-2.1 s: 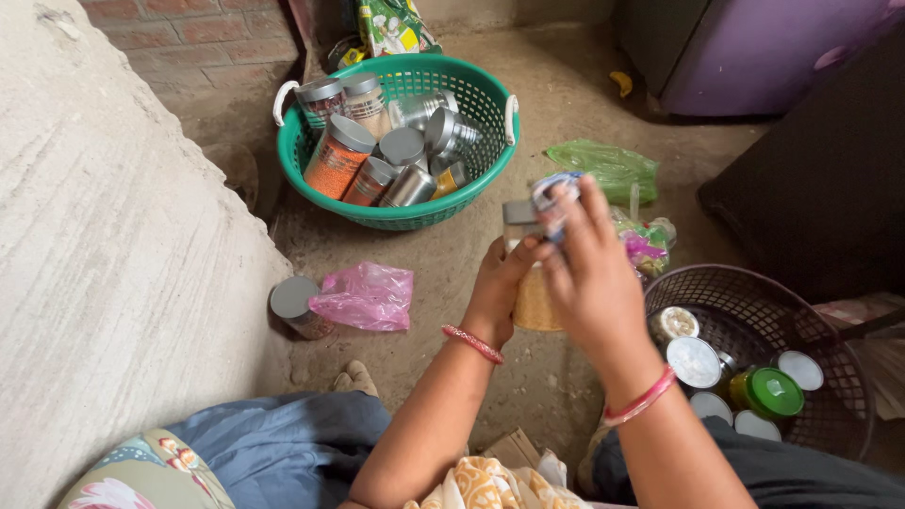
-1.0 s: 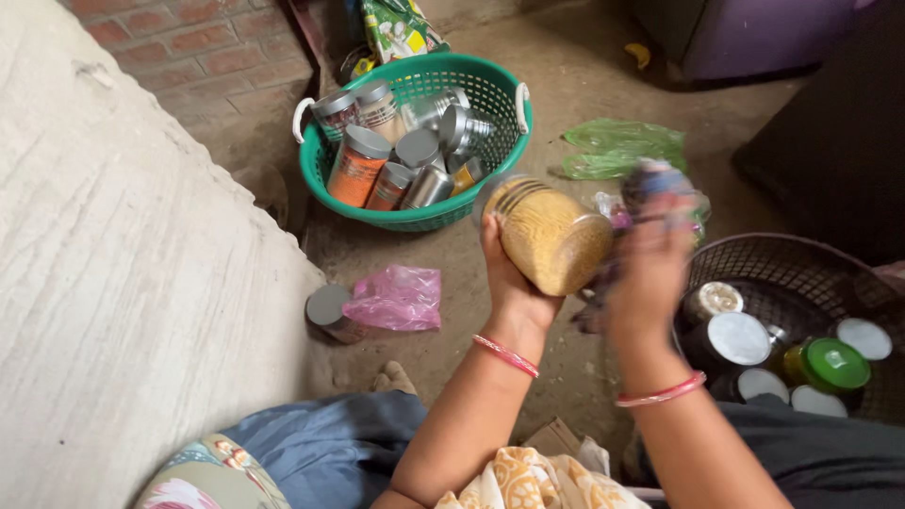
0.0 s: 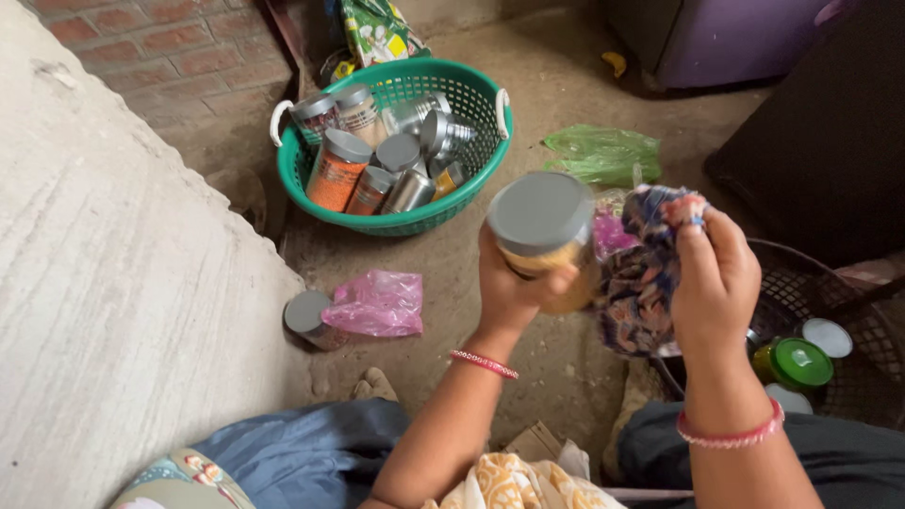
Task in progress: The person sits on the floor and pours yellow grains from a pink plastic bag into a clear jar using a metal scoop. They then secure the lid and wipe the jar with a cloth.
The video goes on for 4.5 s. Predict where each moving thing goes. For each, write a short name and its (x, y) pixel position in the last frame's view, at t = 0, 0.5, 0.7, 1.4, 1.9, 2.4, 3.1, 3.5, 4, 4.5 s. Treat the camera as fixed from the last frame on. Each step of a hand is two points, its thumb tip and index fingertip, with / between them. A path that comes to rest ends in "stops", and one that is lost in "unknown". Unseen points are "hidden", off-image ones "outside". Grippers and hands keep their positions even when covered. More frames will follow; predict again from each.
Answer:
clear jar of yellow grains with grey lid: (546, 243) (587, 269) (566, 245) (632, 20) outside (604, 55) (541, 193) (488, 239) (351, 298) (325, 372)
dark blue patterned cloth: (646, 271) (645, 329) (639, 305) (576, 368) stops
left hand: (563, 272)/(520, 208) (612, 319)/(565, 225) (574, 285)/(538, 196) (626, 88)/(594, 15) (569, 30)/outside (554, 92)/(596, 53) (537, 242)/(517, 144) (462, 247)/(472, 196) (381, 366)/(392, 356) (372, 389)/(383, 372)
right hand: (675, 222)/(670, 195) (603, 185)/(600, 192) (636, 191)/(628, 211) (591, 160)/(710, 48) (655, 117)/(714, 30) (595, 175)/(696, 46) (550, 257)/(618, 120) (485, 277)/(528, 170) (362, 326)/(370, 269) (347, 390)/(333, 357)

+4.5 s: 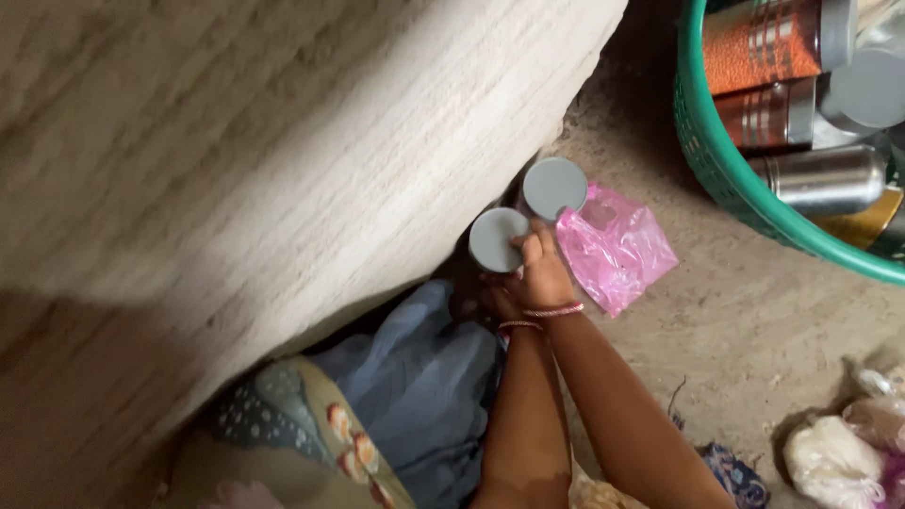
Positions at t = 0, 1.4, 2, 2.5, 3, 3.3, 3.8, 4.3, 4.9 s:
clear jar of yellow grains with grey lid: (499, 243) (508, 266) stops
empty light pink plastic bag: (615, 247) outside outside outside outside stops
left hand: (489, 272)/(508, 266) (775, 381)/(773, 364) (809, 431)/(825, 394) (682, 387)/(686, 366) (739, 405)/(748, 384) (791, 501)/(838, 468) (787, 389)/(780, 377) outside outside
right hand: (493, 275)/(517, 235) outside outside (897, 432)/outside (833, 503)/(837, 496) outside outside outside outside

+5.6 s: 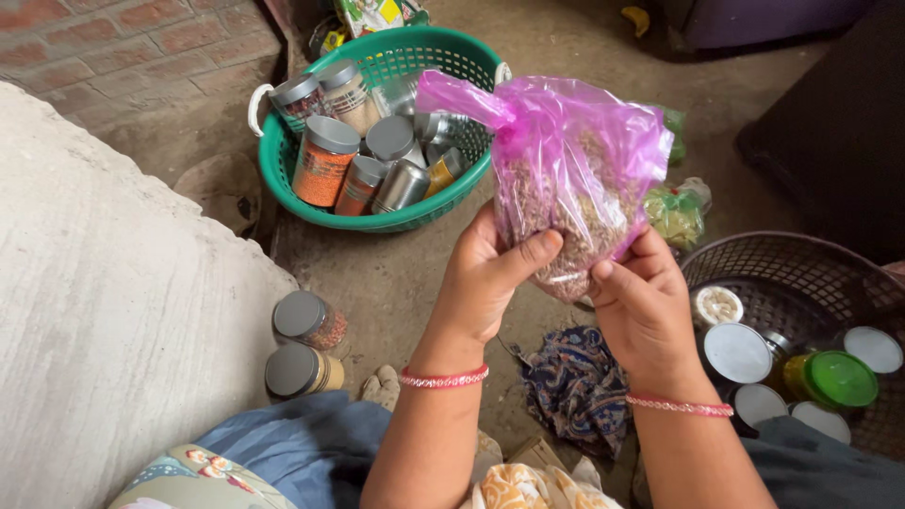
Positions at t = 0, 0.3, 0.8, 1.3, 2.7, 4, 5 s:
magenta plastic bag of brownish seeds: (571, 181) (542, 232) (530, 249) (535, 283) (542, 281) (431, 243) (401, 269)
small empty clear jar with grey lid: (758, 406) (758, 406) (758, 406) (758, 406) (758, 406) hidden (606, 258)
left hand: (552, 238)/(547, 195) (508, 219)/(507, 193) (490, 211)/(486, 201) (534, 256)/(540, 240) (529, 275)/(529, 274) (464, 210)/(406, 205) (549, 222)/(588, 209)
right hand: (603, 266)/(607, 222) (572, 277)/(575, 221) (621, 235)/(625, 234) (582, 251)/(588, 241) (543, 276)/(536, 274) (729, 361)/(767, 337) (623, 302)/(631, 238)

